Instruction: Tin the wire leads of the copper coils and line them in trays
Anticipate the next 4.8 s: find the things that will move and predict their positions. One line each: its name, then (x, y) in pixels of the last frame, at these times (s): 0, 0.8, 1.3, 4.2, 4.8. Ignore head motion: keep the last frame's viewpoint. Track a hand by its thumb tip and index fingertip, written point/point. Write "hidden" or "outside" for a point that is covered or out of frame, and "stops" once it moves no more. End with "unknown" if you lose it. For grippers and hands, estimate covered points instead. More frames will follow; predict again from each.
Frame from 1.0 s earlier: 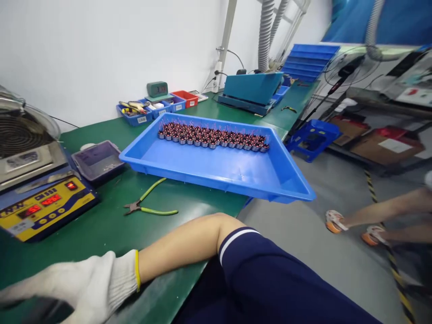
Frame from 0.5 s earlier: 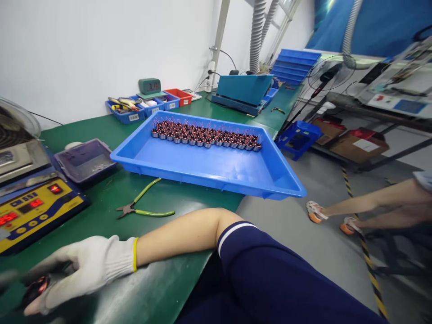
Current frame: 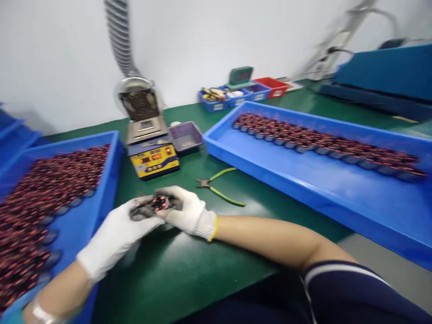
copper coil with wire leads: (159, 203) (154, 194) (136, 104) hidden hidden
right hand: (153, 214)/(153, 192) (147, 209)/(149, 185) (124, 104)/(138, 108) unknown

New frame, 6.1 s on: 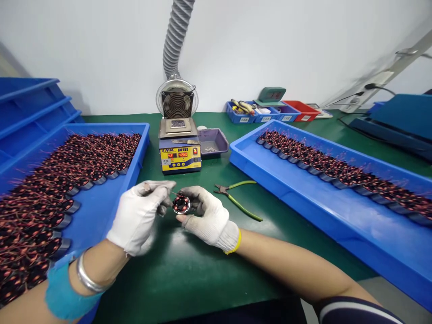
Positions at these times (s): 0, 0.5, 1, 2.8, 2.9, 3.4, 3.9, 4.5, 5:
copper coil with wire leads: (181, 204) (192, 131) (174, 103) (362, 175) (366, 181) hidden hidden hidden hidden
copper coil with wire leads: hidden hidden hidden hidden hidden hidden hidden (148, 213) (185, 191)
left hand: (171, 183)/(169, 181) (167, 170)/(168, 174) (187, 211)/(182, 204) unknown
right hand: (177, 217)/(179, 192) (187, 132)/(187, 126) (170, 94)/(178, 101) (349, 175)/(359, 175) (353, 183)/(364, 186) unknown

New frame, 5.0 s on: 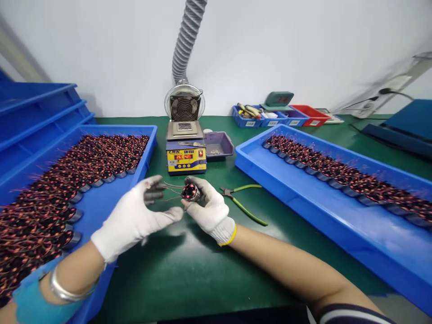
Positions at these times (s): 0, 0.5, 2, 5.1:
copper coil with wire leads: (190, 192) (176, 194) (181, 110) hidden
right hand: (182, 200)/(185, 178) (168, 205)/(171, 181) (178, 112)/(186, 107) unknown

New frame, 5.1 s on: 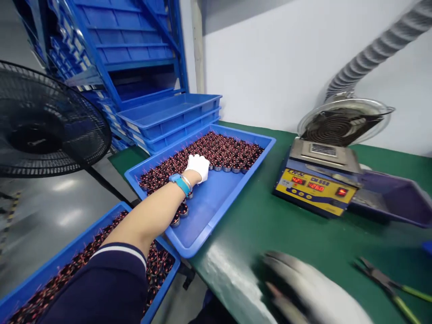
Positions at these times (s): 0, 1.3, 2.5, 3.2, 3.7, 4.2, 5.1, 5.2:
copper coil with wire leads: hidden (217, 183) (333, 271) (328, 257) (325, 250) (325, 252) (331, 254) (331, 254)
left hand: (210, 172)/(206, 165) (219, 187)/(223, 174) (345, 285)/(304, 269) (338, 253)/(306, 245) (323, 235)/(313, 198) (314, 236)/(317, 211) (320, 237)/(298, 224) (322, 239)/(299, 226)

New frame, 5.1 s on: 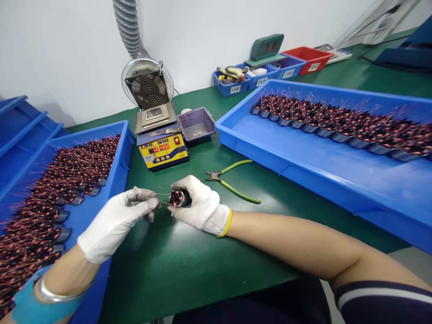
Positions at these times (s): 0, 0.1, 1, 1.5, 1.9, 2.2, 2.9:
copper coil with wire leads: (179, 198) (179, 198) (183, 198) (174, 162) (168, 133) (163, 111) (133, 87)
left hand: (159, 198)/(155, 195) (159, 199)/(155, 197) (136, 187)/(139, 189) unknown
right hand: (171, 208)/(172, 185) (171, 208)/(173, 185) (171, 209)/(181, 194) unknown

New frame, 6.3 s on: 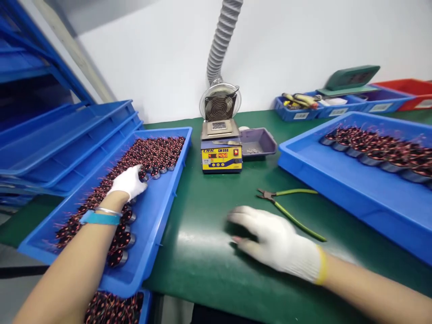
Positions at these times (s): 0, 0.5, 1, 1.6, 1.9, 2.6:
copper coil with wire leads: (142, 176) (144, 187) (215, 203) (219, 202) (220, 204) (217, 209)
left hand: (148, 183)/(143, 167) (147, 195)/(145, 186) (232, 207)/(212, 200) (194, 167)/(187, 170) (220, 192)/(212, 189) (215, 207)/(208, 188)
right hand: (241, 234)/(233, 220) (212, 233)/(205, 221) (213, 210)/(212, 192) (210, 209)/(212, 189) (209, 214)/(211, 191) (208, 219)/(210, 196)

